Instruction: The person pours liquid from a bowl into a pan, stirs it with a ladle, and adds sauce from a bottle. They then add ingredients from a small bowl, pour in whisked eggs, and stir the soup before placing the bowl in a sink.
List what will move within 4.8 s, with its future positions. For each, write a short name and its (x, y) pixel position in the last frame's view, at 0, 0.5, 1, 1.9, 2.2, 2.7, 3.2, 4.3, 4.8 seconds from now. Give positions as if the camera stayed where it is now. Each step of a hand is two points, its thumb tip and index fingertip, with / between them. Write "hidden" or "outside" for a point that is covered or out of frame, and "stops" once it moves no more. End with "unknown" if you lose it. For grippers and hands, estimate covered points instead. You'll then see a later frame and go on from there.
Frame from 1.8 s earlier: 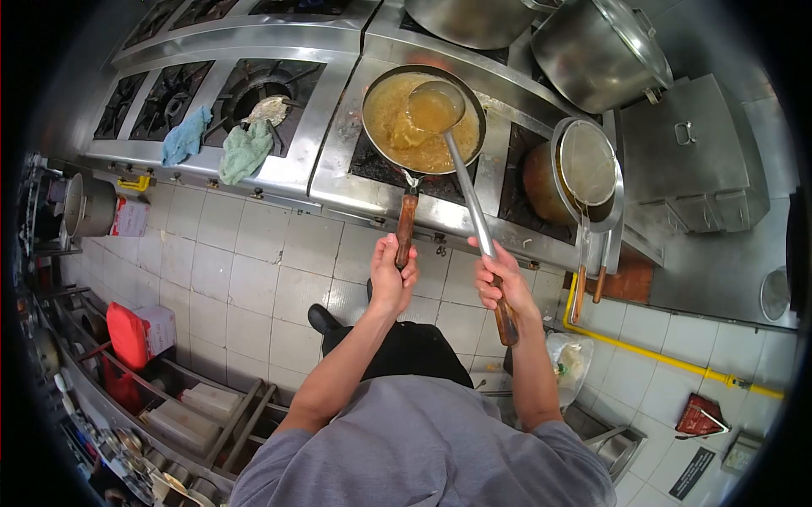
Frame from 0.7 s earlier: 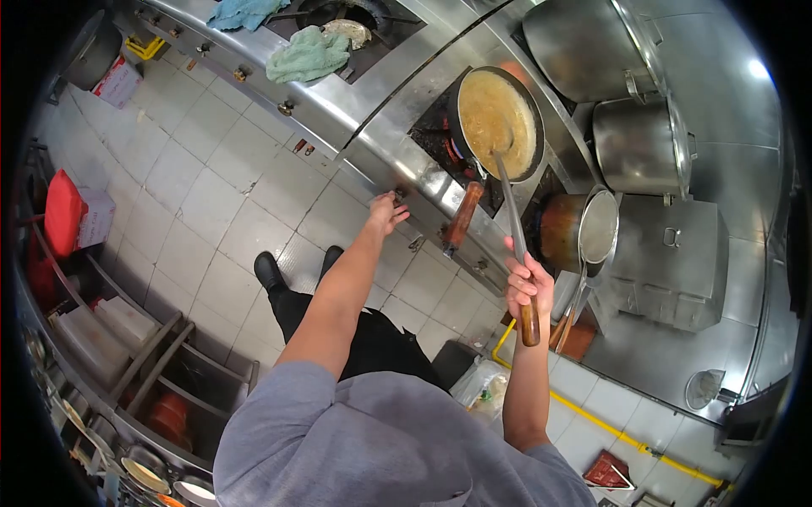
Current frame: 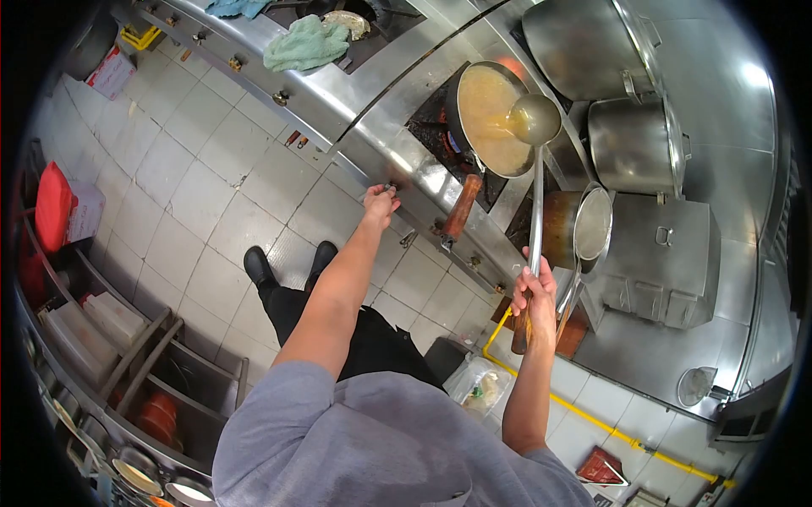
long steel ladle with wooden grip: (538, 209) (517, 198) (512, 220) (545, 213) (549, 207) (538, 183) (563, 232) (561, 222) (576, 219)
left hand: (394, 187)/(386, 185) (393, 186)/(386, 185) (382, 191)/(371, 189) (225, 317)/(223, 313) (208, 296)/(206, 293) (188, 314)/(186, 312) (206, 283)/(206, 280) (198, 318)/(197, 314) (198, 316)/(197, 314)
right hand: (527, 267)/(526, 250) (506, 236)/(505, 226) (530, 263)/(510, 245) (522, 271)/(531, 253) (528, 248)/(538, 235) (539, 253)/(548, 224) (559, 293)/(574, 268) (542, 270)/(534, 248) (550, 276)/(546, 252)

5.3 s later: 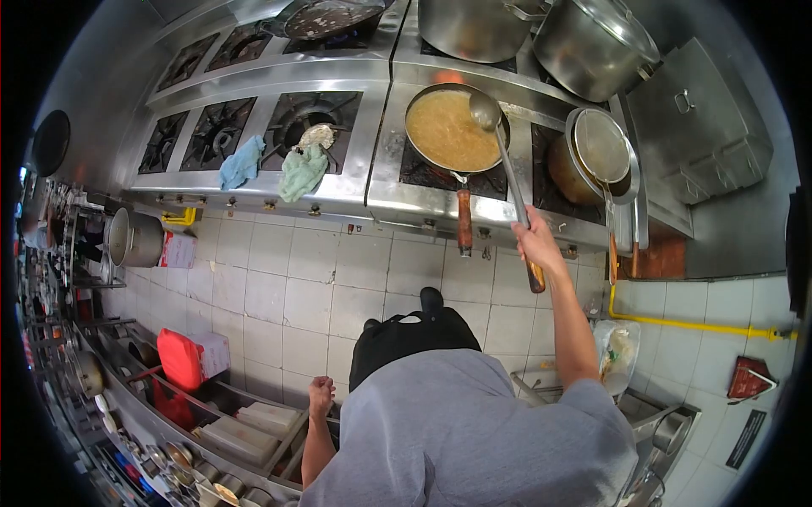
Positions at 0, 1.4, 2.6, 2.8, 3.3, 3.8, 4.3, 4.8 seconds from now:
long steel ladle with wooden grip: (514, 188) (498, 185) (496, 190) (488, 188) (484, 195) stops
left hand: (330, 380)/(329, 379) (342, 377)/(341, 376) (348, 404)/(349, 402) (327, 407)/(328, 405) (308, 414)/(308, 413) (273, 420)/(281, 421) (156, 426)/(157, 427) (158, 458)/(162, 459)
right hand: (513, 226)/(514, 213) (519, 201)/(502, 201) (500, 237)/(501, 221) (496, 234)/(504, 210) (317, 301)/(315, 286) (298, 296)/(300, 294) (164, 321)/(166, 320) (213, 323)/(215, 320)

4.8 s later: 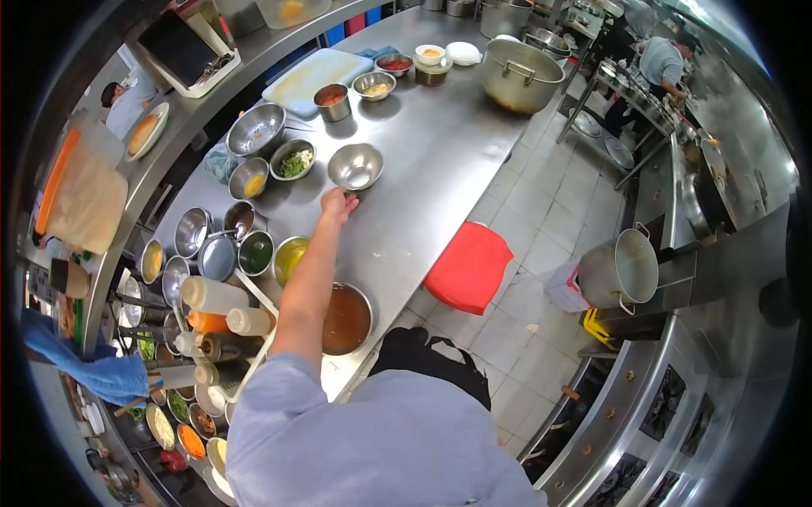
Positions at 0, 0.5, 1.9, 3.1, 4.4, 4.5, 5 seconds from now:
steel bowl for chopped herbs: (293, 160) (293, 160) (372, 210) outside hidden hidden hidden
left hand: (343, 185)/(340, 187) (284, 172)/(268, 180) (356, 224)/(355, 221) outside unknown
right hand: (486, 430)/(487, 429) (512, 368)/(515, 364) (456, 473)/(458, 470) outside unknown

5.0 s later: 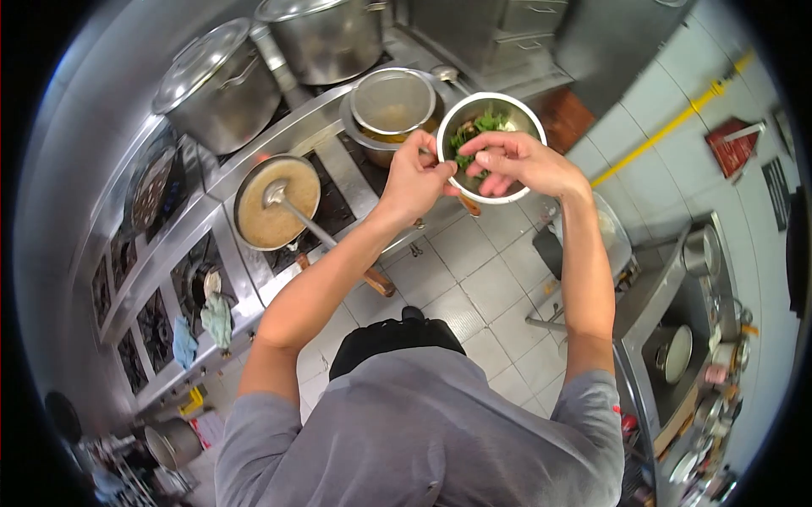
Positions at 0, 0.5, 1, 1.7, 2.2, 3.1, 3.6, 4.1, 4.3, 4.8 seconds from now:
long steel ladle with wooden grip: (324, 236) (324, 236) (321, 223) (332, 221) (327, 221) (306, 250) (309, 222) (308, 245) stops
steel bowl for chopped herbs: (491, 147) (264, 202) (219, 195) (233, 190) (218, 194) (218, 290) (251, 388) (226, 452) (235, 477) outside
left hand: (452, 164)/(441, 154) (252, 231)/(242, 230) (212, 218)/(207, 208) (233, 215)/(229, 204) (230, 222)/(228, 207) (221, 316)/(218, 325) (254, 411)/(256, 419) (235, 472)/(240, 476) (247, 493)/(251, 497) outside
right hand: (481, 153)/(465, 154) (336, 228)/(340, 209) (352, 261)/(348, 238) (371, 266)/(365, 237) (372, 265)/(362, 234) (338, 272)/(330, 270) (331, 256)/(328, 244) (262, 318)/(258, 299) (284, 416)/(278, 404) (279, 402)/(283, 400)

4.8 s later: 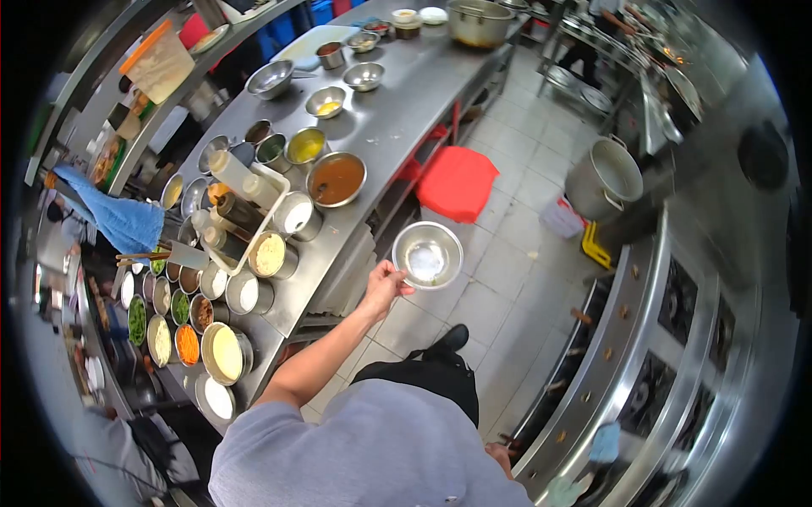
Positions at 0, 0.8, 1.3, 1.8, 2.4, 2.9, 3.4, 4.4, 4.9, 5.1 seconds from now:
steel bowl for chopped herbs: (428, 255) (365, 70) (363, 74) (363, 74) hidden hidden hidden hidden hidden hidden
steel bowl for whisked egg: (326, 103) (326, 103) (327, 101) (348, 96) (633, 302) (615, 483) outside outside outside outside
left hand: (405, 270)/(397, 273) (359, 80)/(356, 82) (334, 112)/(341, 114) (357, 108)/(361, 109) (608, 286)/(607, 289) (609, 462)/(610, 462) outside outside outside outside
right hand: (491, 440)/(488, 441) (494, 278)/(495, 280) (503, 285)/(503, 286) (478, 364)/(478, 366) outside outside outside outside outside outside

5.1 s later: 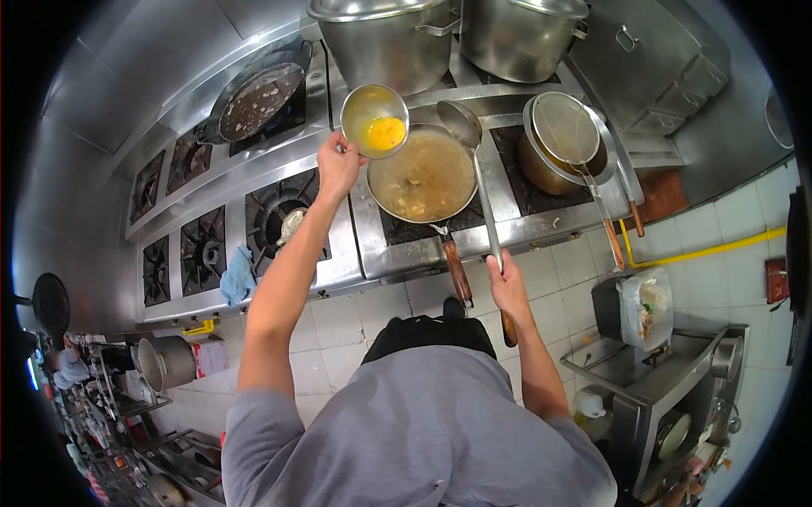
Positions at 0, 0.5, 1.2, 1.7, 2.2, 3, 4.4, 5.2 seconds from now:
long steel ladle with wooden grip: (487, 213) (488, 214) (489, 207) (486, 205) (496, 211) (483, 220) (494, 253) hidden
steel bowl for whisked egg: (374, 122) (371, 142) (380, 105) (391, 140) (399, 123) (404, 128) (470, 161) (694, 398)
left hand: (353, 144)/(349, 153) (350, 162)/(345, 170) (362, 124)/(357, 132) (367, 160)/(362, 169) (379, 146)/(374, 144) (382, 153)/(382, 142) (434, 181)/(433, 185) (689, 390)/(687, 389)
right hand: (491, 257)/(492, 263) (491, 257)/(491, 261) (490, 254)/(489, 261) (488, 254)/(489, 261) (497, 262)/(495, 269) (516, 274)/(505, 233) (509, 383)/(521, 376) (504, 468)/(502, 465)

